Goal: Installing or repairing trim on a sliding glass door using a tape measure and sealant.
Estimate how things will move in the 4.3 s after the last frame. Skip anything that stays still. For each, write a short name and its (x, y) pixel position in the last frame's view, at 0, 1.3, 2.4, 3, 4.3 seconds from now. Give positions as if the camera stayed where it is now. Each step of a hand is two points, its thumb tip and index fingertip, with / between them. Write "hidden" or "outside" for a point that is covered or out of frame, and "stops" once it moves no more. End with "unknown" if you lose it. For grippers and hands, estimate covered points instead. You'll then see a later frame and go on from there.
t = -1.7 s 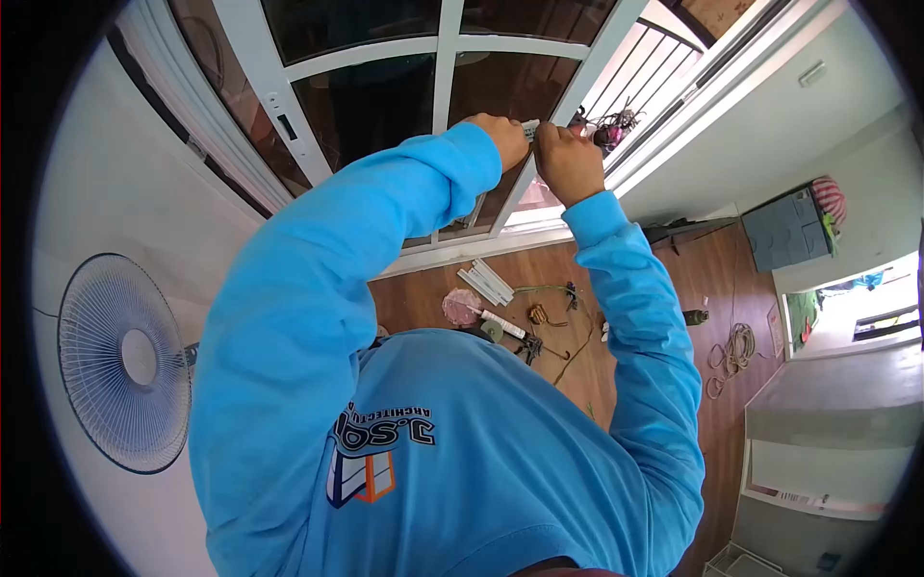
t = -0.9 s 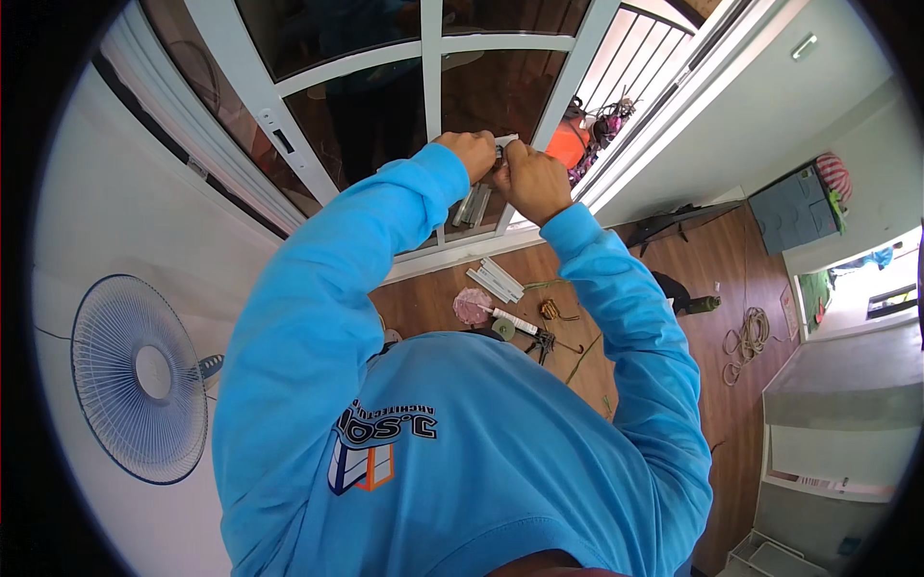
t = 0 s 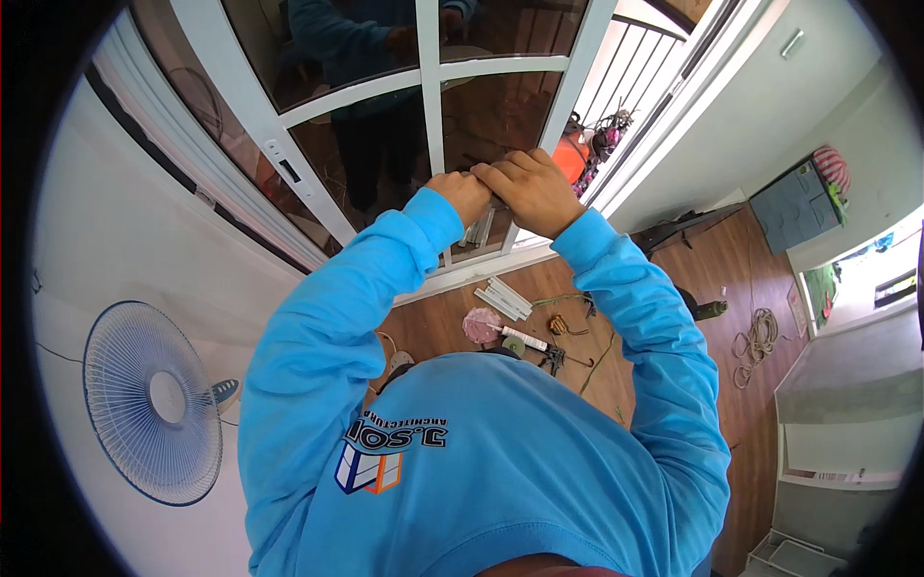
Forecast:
white trim strip: (481, 179) (489, 237) (517, 213) (396, 182) (362, 140)
white-framed sliding glass door with latch: (432, 104) (432, 104) (432, 104) (396, 78) (496, 68)
left hand: (477, 201)/(473, 187) (403, 260)/(405, 254) (302, 251)/(299, 239) (298, 191)/(292, 181) (384, 164)/(379, 155)
right hand: (501, 189)/(479, 169) (590, 234)/(576, 200) (545, 273)/(549, 241) (384, 267)/(404, 217) (403, 222)/(377, 191)

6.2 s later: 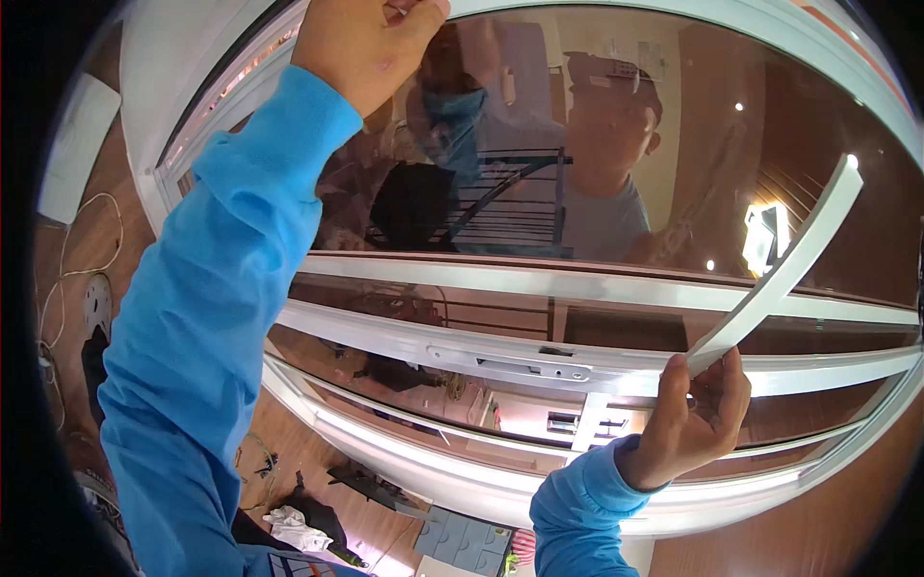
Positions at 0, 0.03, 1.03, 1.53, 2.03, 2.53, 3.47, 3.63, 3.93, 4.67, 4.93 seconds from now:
white trim strip: (787, 274) (782, 273) (340, 312) (445, 226) (562, 200) (569, 156) (638, 127) (644, 125) (643, 122) (650, 129) (649, 130)
left hand: (445, 13)/(437, 3) (428, 14)/(422, 1) (385, 201)/(409, 91) (526, 147)/(590, 77) (555, 83)/(591, 43) (565, 46)/(592, 11) (603, 8)/outside (610, 13)/outside (613, 14)/outside (616, 13)/outside (616, 12)/outside
right hand: (678, 361)/(724, 347) (674, 360)/(720, 346) (310, 404)/(343, 367) (358, 355)/(406, 321) (498, 369)/(554, 330) (511, 351)/(572, 309) (605, 293)/(651, 247) (615, 286)/(660, 242) (611, 284)/(658, 240) (619, 281)/(666, 239) (618, 282)/(662, 238)

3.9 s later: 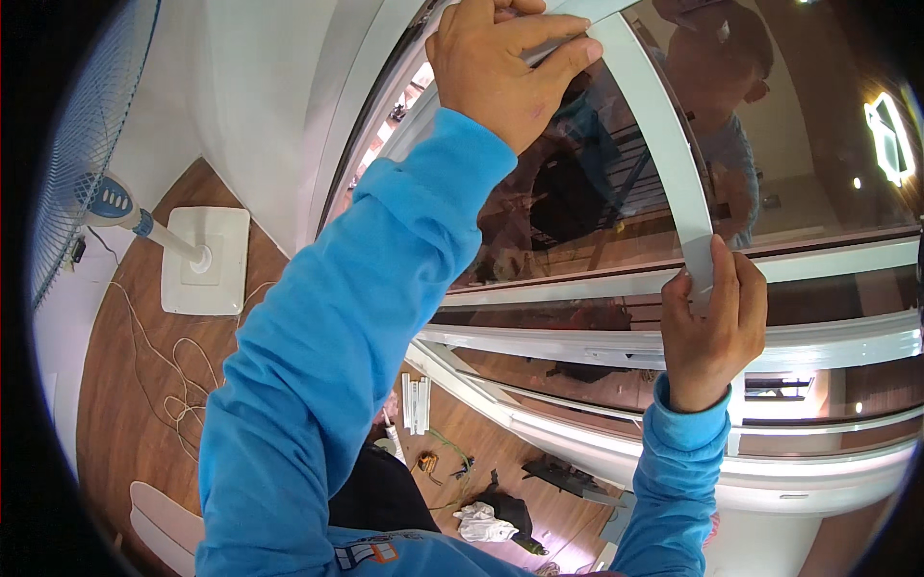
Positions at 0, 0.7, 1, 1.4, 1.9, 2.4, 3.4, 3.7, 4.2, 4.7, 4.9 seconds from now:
white trim strip: (667, 137) (675, 141) (675, 143) (677, 149) (675, 143) (669, 126) (693, 195) (696, 189) (661, 91) (652, 86) (657, 97)
left hand: (591, 49)/(572, 23) (594, 44)/(565, 19) (593, 42)/(562, 18) (603, 50)/(566, 23) (610, 43)/(564, 20) (628, 83)/(597, 55) (670, 191)/(707, 181) (676, 181)/(716, 176) (699, 188)/(729, 180) (708, 201)/(733, 182) (708, 202)/(733, 184)
right hand: (700, 281)/(720, 237) (705, 277)/(727, 235) (704, 279)/(723, 235) (709, 279)/(727, 234) (712, 265)/(727, 222) (709, 256)/(727, 217) (737, 285)/(772, 275) (708, 321)/(729, 323) (701, 287)/(719, 293) (698, 268)/(711, 290) (694, 264)/(707, 285)

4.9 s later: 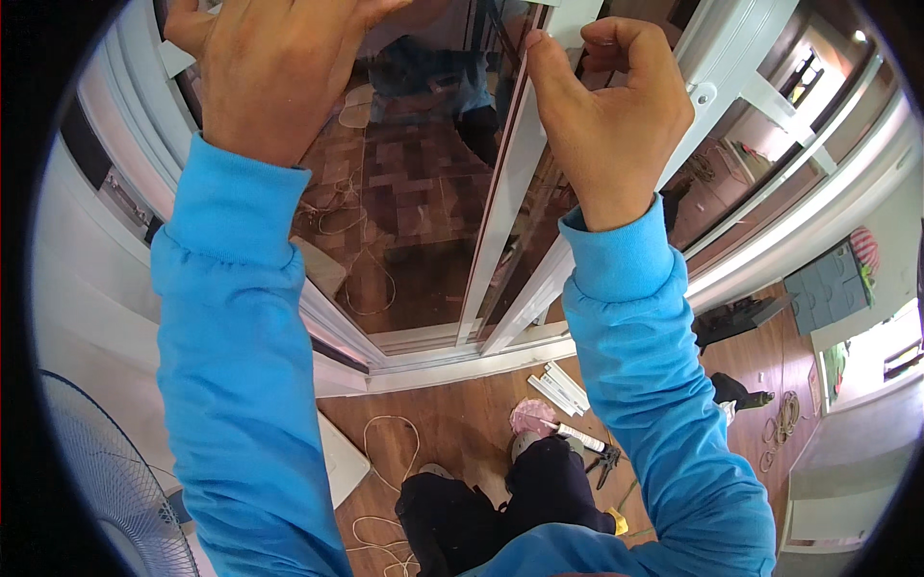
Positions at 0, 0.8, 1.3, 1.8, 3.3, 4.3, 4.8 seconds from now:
white trim strip: (176, 56) (168, 58) outside outside outside outside outside
left hand: outside outside outside (367, 12)/outside (378, 34)/outside (275, 56)/(196, 87) (203, 78)/(166, 107)
right hand: (538, 35)/(588, 33) (538, 35)/(585, 39) (543, 41)/(588, 44) (533, 48)/(581, 52) (527, 12)/(569, 23) (531, 17)/(575, 28) (531, 18)/(576, 26)

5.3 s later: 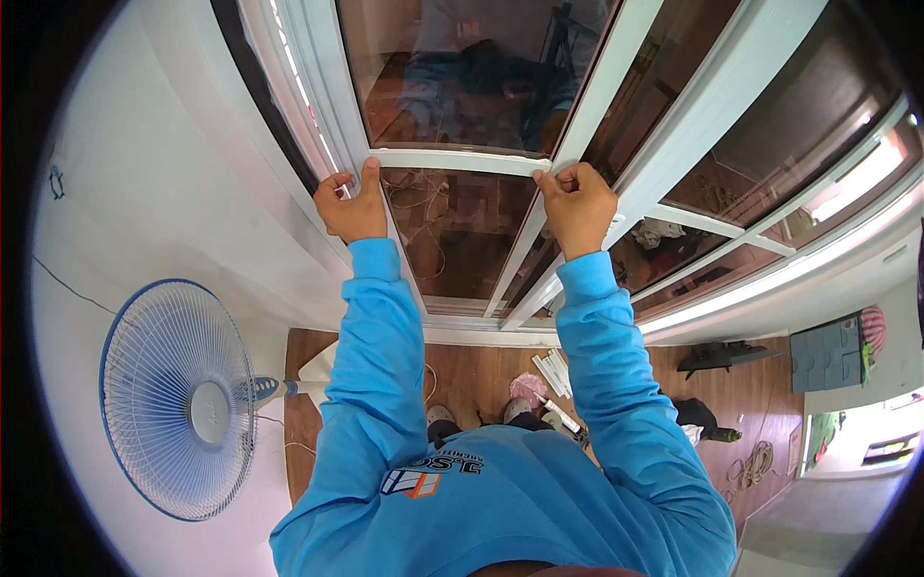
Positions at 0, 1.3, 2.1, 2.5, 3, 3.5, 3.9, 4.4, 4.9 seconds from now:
left hand: (374, 161)/(348, 176) (389, 154)/(359, 167) (383, 150)/(354, 166) (419, 339)/(407, 330) (393, 453)/(383, 447) (655, 464)/(657, 421) (623, 415)/(623, 374) (585, 408)/(601, 400) (525, 338)/(539, 344)
right hand: (542, 175)/(564, 182) (548, 174)/(569, 184) (531, 198)/(552, 200) (555, 443)/(563, 435) (587, 474)/(590, 472) (659, 419)/(625, 383) (622, 426)/(603, 390) (589, 397)/(607, 375) (545, 403)/(544, 366)

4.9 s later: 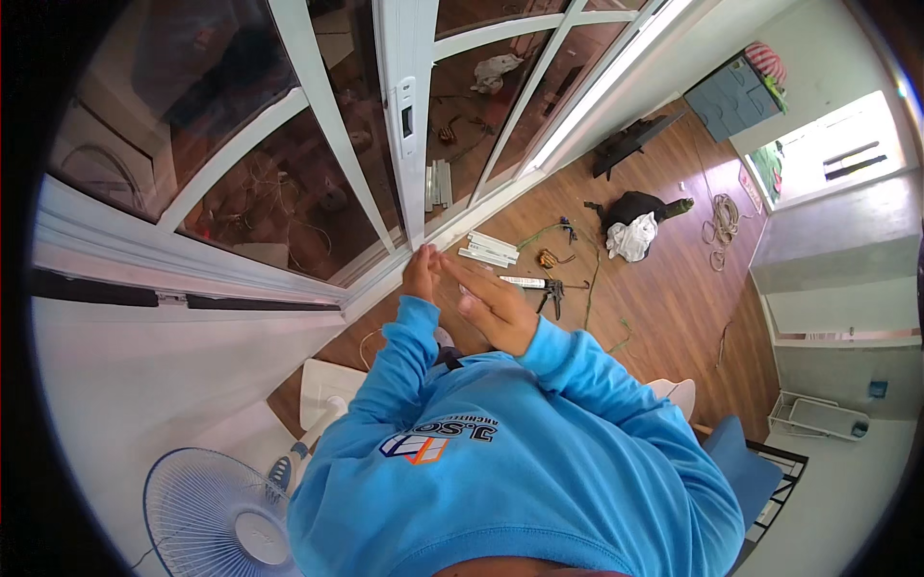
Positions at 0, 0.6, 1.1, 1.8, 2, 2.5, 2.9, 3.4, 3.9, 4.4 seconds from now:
pink plastic hand fan: (485, 278) (485, 278) (485, 278) (485, 278) (485, 278) (485, 278) (482, 278) (508, 272) (554, 246) (538, 230)
small clear plastic scrap: hidden hidden hidden (420, 135) (441, 238) (582, 378) (572, 375) (572, 375) (572, 375) hidden
left hand: (428, 246)/(446, 242) (344, 327)/(360, 325) (375, 410)/(380, 414) (383, 389)/(384, 393) (380, 395)/(381, 399) (389, 380)/(381, 382) (473, 296)/(459, 296) (479, 299)/(480, 297) (501, 277)/(512, 272) (498, 251)/(504, 248)
right hand: (469, 301)/(446, 265) (448, 152)/(460, 109) (425, 109)/(426, 62) (445, 146)/(447, 120) (473, 234)/(472, 228) (555, 369)/(563, 365) (520, 317)/(528, 310) (504, 312)/(513, 294) (523, 284)/(521, 270) (522, 258)/(517, 254)

